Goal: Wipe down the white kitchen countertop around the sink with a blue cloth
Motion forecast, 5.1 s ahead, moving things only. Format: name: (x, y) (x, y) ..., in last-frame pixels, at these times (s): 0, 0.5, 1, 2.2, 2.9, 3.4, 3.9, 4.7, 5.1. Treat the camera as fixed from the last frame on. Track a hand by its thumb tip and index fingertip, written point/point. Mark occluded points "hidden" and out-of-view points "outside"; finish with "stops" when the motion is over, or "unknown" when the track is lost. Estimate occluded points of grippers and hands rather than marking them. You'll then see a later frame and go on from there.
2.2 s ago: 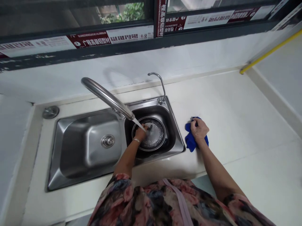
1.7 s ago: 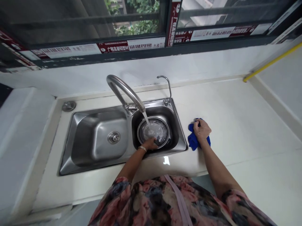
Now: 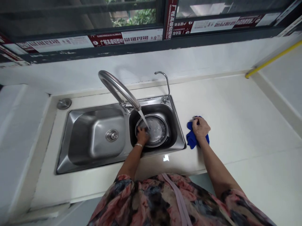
blue cloth: (193, 135) (193, 135) (194, 135) (194, 134) (193, 133) (193, 133) (195, 132) (165, 129) (152, 128)
dark grey scouring rag: (143, 129) (153, 140) (154, 140) (150, 140) stops
left hand: (148, 137)/(145, 129) (154, 142)/(154, 139) (151, 141)/(152, 137) (134, 102)/(132, 103) unknown
right hand: (197, 120)/(194, 118) (196, 120)/(194, 117) (197, 120)/(195, 118) (197, 119)/(195, 117) (197, 119)/(195, 117) (196, 118)/(194, 116) (193, 125)/(195, 119) unknown

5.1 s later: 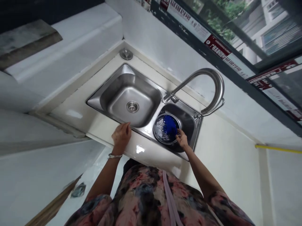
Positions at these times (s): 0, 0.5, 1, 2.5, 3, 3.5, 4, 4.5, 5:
blue cloth: (171, 126) (168, 124) hidden (174, 130) (165, 119) (161, 133) (159, 122) (168, 135) (169, 121)
right hand: (176, 134)/(176, 129) (169, 132)/(171, 120) unknown

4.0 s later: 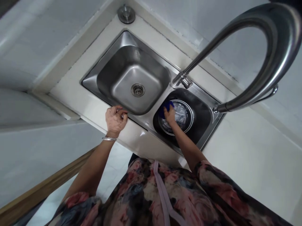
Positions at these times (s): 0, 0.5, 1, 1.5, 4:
blue cloth: (165, 110) (174, 125) (177, 110) (171, 118) hidden
left hand: (124, 114)/(126, 113) (125, 114)/(126, 113) (125, 113)/(127, 112) (125, 112)/(127, 112) (152, 129)/(155, 124)
right hand: (163, 111)/(165, 106) (171, 133)/(168, 129) (180, 112)/(181, 106) (173, 117)/(174, 116) unknown

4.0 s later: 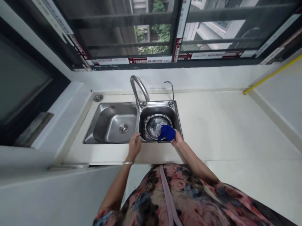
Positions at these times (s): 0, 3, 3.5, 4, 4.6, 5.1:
blue cloth: hidden (150, 128) (153, 125) (156, 129) (221, 127) (222, 131)
left hand: (139, 138)/(140, 135) (157, 114)/(156, 116) (154, 119)/(157, 119) (157, 121)/(159, 120) (148, 133)/(148, 134) (150, 139)/(151, 138)

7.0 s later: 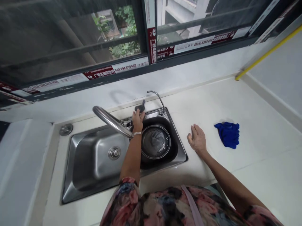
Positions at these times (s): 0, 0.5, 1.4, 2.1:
left hand: (137, 109)/(136, 107) (161, 143)/(158, 135) (160, 147)/(157, 144) (155, 143)/(154, 142)

